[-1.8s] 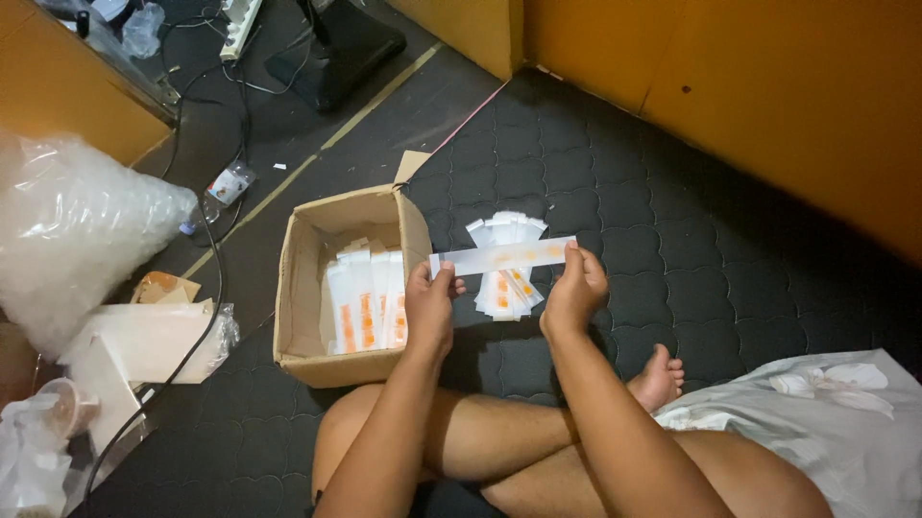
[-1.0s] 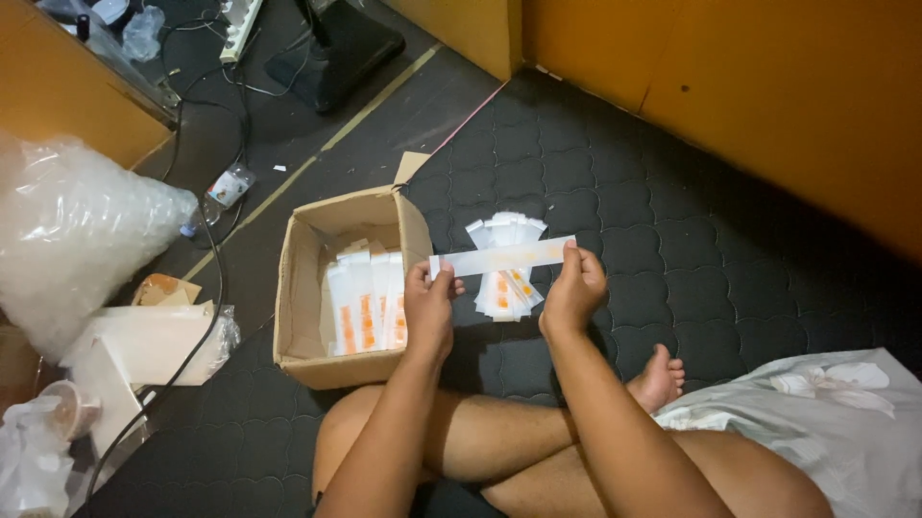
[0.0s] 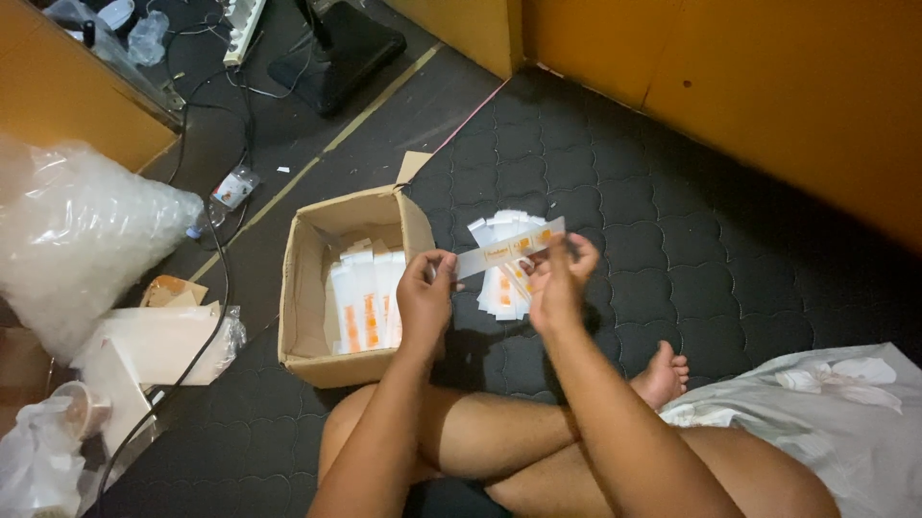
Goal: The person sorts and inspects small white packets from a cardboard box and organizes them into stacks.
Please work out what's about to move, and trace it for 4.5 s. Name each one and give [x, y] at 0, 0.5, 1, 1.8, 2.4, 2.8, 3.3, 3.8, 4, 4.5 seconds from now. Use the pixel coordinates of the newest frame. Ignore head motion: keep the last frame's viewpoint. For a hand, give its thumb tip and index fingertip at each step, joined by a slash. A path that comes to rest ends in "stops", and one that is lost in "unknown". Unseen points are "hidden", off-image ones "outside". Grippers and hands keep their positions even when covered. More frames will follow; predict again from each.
white packet with orange print: [504, 250] [514, 268] [511, 259] [512, 261] [511, 261] [511, 260] [510, 260] [517, 297] [510, 273] [502, 256]
left hand: [452, 259]/[455, 262] [464, 267]/[465, 270] [452, 267]/[456, 269] [452, 268]/[455, 270] [452, 268]/[456, 269] [450, 269]/[455, 269] [451, 266]/[455, 267] [485, 269]/[488, 252] [492, 229]/[474, 220] [491, 210]/[490, 211]
right hand: [557, 231]/[575, 237] [486, 267]/[489, 286] [567, 237]/[552, 229] [576, 242]/[560, 227] [576, 243]/[559, 227] [574, 242]/[560, 226] [575, 243]/[560, 224] [497, 286]/[493, 282] [508, 254]/[503, 257] [501, 270]/[508, 279]

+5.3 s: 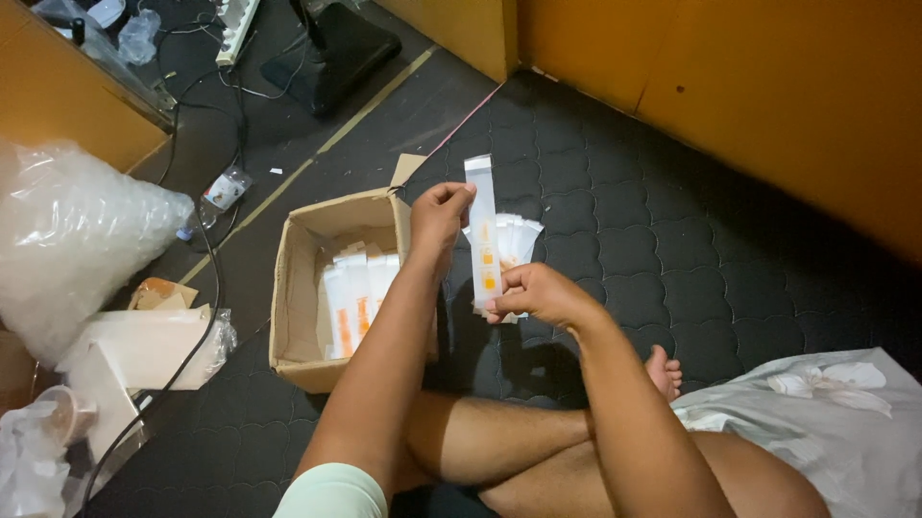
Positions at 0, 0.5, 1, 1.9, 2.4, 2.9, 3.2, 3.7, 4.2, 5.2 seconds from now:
white packet with orange print: [484, 236] [483, 236] [484, 236] [482, 238] [487, 227] [502, 261] [507, 264] [505, 268] [504, 262] [504, 256]
narrow clear packet with orange print: hidden hidden hidden hidden hidden hidden [519, 276] [524, 272] [544, 262] [503, 259]
left hand: [472, 189]/[473, 189] [472, 190]/[474, 191] [472, 190]/[474, 192] [469, 193]/[470, 194] [469, 198]/[469, 200] [489, 302]/[485, 300] [499, 296]/[491, 300] [499, 303]/[496, 306] [498, 304]/[495, 306] [353, 268]/[354, 272]
right hand: [489, 309]/[492, 306] [488, 311]/[492, 307] [492, 309]/[493, 304] [495, 308]/[494, 305] [499, 280]/[497, 265] [522, 290]/[515, 281] [519, 303]/[525, 278] [538, 295]/[536, 275] [554, 292]/[561, 267] [392, 263]/[381, 251]

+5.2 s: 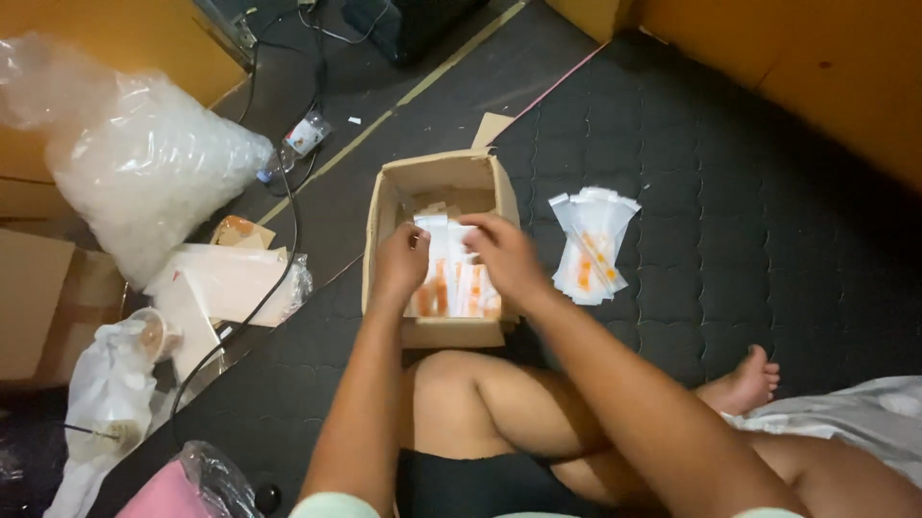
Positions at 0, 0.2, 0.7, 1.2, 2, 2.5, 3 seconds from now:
white packet with orange print: hidden hidden [427, 271] [434, 210] [597, 256] [566, 234] [569, 228]
left hand: [424, 235]/[423, 238] [422, 258]/[415, 254] [414, 251]/[418, 253] [437, 209]/[431, 213] [561, 253]/[558, 256] [524, 235]/[522, 240] [517, 230]/[523, 231]
right hand: [472, 235]/[460, 221] [441, 263]/[442, 262] [452, 255]/[454, 251] [492, 278]/[484, 285] [582, 255]/[578, 258] [636, 224]/[619, 228] [651, 220]/[624, 211]

